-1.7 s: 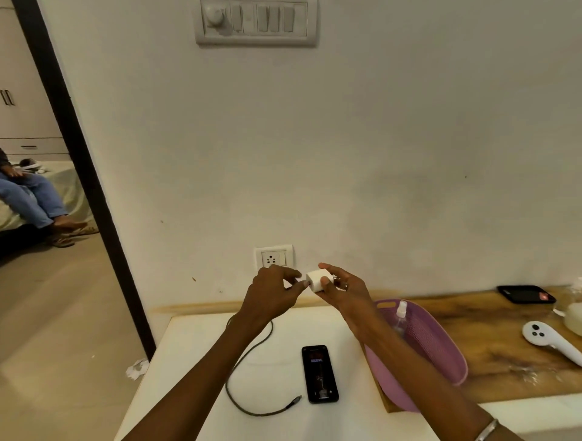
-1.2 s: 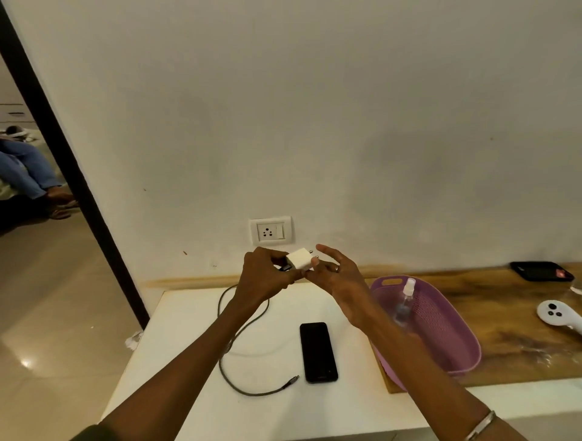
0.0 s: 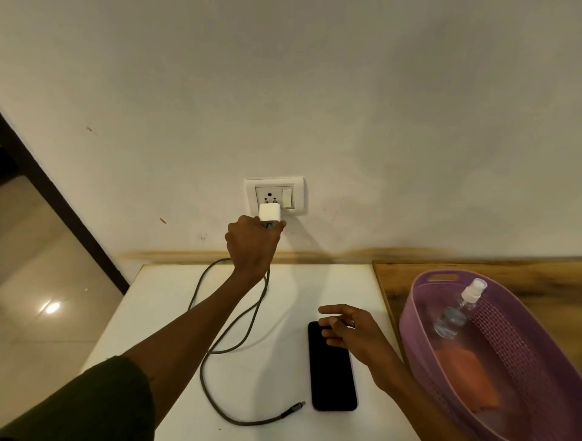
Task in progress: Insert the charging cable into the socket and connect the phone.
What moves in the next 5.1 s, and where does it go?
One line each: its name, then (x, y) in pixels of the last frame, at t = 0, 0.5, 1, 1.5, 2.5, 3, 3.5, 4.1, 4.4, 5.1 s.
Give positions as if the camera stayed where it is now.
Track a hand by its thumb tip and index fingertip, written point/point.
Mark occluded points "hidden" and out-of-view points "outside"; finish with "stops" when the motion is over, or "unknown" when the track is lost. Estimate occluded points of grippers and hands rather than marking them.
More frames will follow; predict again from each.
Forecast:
dark charging cable: (253, 309) (255, 306) (256, 306) (256, 310) (256, 305) (256, 305) (232, 343) (213, 419) (205, 432) outside
black smartphone: (332, 366) (332, 366) (332, 366) (332, 366) (327, 359) (332, 361) (352, 357) (369, 325) (367, 329) (370, 334)
left hand: (283, 219)/(267, 230) (281, 215)/(265, 225) (285, 212)/(256, 209) (273, 228)/(267, 218) (266, 417)/(277, 410) (252, 408)/(271, 387) (281, 401)/(284, 413) (323, 440)/(333, 409) (322, 434)/(317, 388) (324, 435)/(314, 391)
right hand: (332, 320)/(320, 312) (337, 324)/(325, 317) (335, 324)/(323, 316) (350, 339)/(337, 331) (305, 376)/(353, 348) (305, 373)/(333, 345) (402, 332)/(336, 329) (412, 305)/(339, 285) (415, 311)/(335, 284) (414, 318)/(340, 293)

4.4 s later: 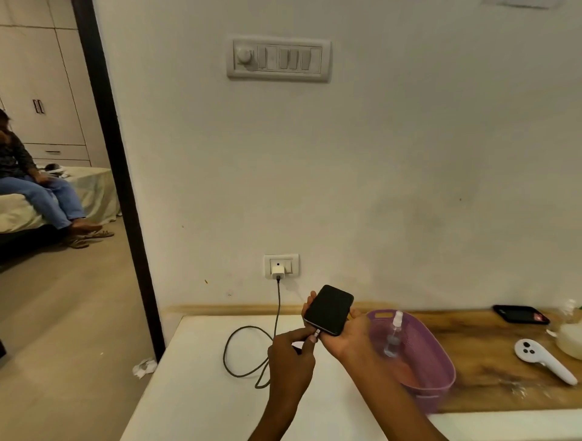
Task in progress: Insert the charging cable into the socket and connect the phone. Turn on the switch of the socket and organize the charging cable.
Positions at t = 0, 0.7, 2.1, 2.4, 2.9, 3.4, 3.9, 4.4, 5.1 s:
dark charging cable: (272, 340) (270, 341) (270, 340) (276, 346) (273, 359) (267, 371) (267, 371) (268, 369) (271, 363)
black smartphone: (329, 310) (330, 312) (322, 314) (329, 315) (338, 326) (322, 349) (315, 364) (314, 367) (317, 376)
left hand: (313, 335)/(311, 325) (313, 332)/(310, 325) (313, 350)/(295, 332) (330, 389)/(308, 365) (268, 438)/(274, 419) (254, 397)/(265, 388) (263, 385)/(265, 378) (263, 384)/(266, 380) (262, 355)/(264, 355)
right hand: (345, 300)/(316, 294) (345, 302)/(319, 298) (342, 304)/(310, 302) (344, 302)/(317, 305) (335, 310)/(325, 321) (303, 353)/(325, 337) (299, 372)/(323, 349) (301, 370)/(328, 361) (307, 294)/(313, 284)

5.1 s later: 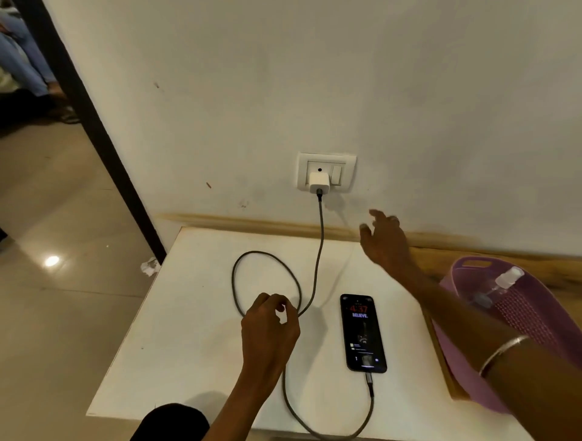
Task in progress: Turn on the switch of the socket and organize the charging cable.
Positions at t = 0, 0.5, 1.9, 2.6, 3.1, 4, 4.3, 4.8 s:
dark charging cable: (301, 312) (301, 312) (301, 312) (301, 312) (301, 303) (306, 286) (295, 301) (290, 312)
black smartphone: (363, 333) (363, 333) (363, 333) (363, 333) (364, 334) (352, 285) stops
left hand: (290, 305)/(292, 307) (281, 302)/(283, 299) (300, 310)/(297, 288) (285, 312)/(288, 311) (302, 301)/(291, 293) (289, 289)/(298, 273) (304, 371)/(288, 294) (289, 324)/(295, 299)
right hand: (363, 222)/(371, 206) (344, 220)/(343, 175) (397, 329)/(400, 292) (387, 352)/(401, 325) (351, 364)/(387, 341) (338, 309)/(370, 289) (337, 307)/(371, 288) (338, 302)/(368, 285)

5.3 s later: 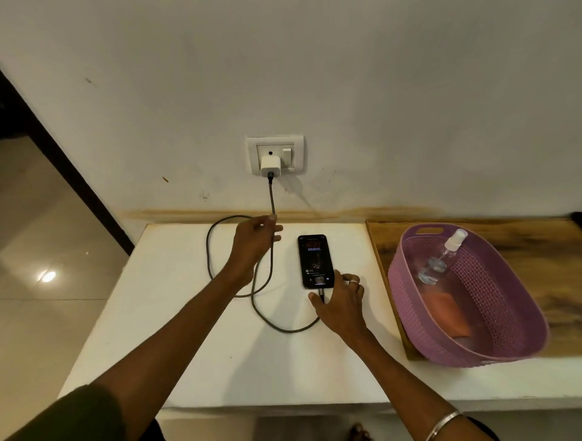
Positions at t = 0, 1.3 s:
dark charging cable: (255, 291) (267, 261)
left hand: (275, 218)/(276, 221) (278, 284)/(292, 286)
right hand: (310, 293)/(332, 273) (455, 349)/(450, 331)

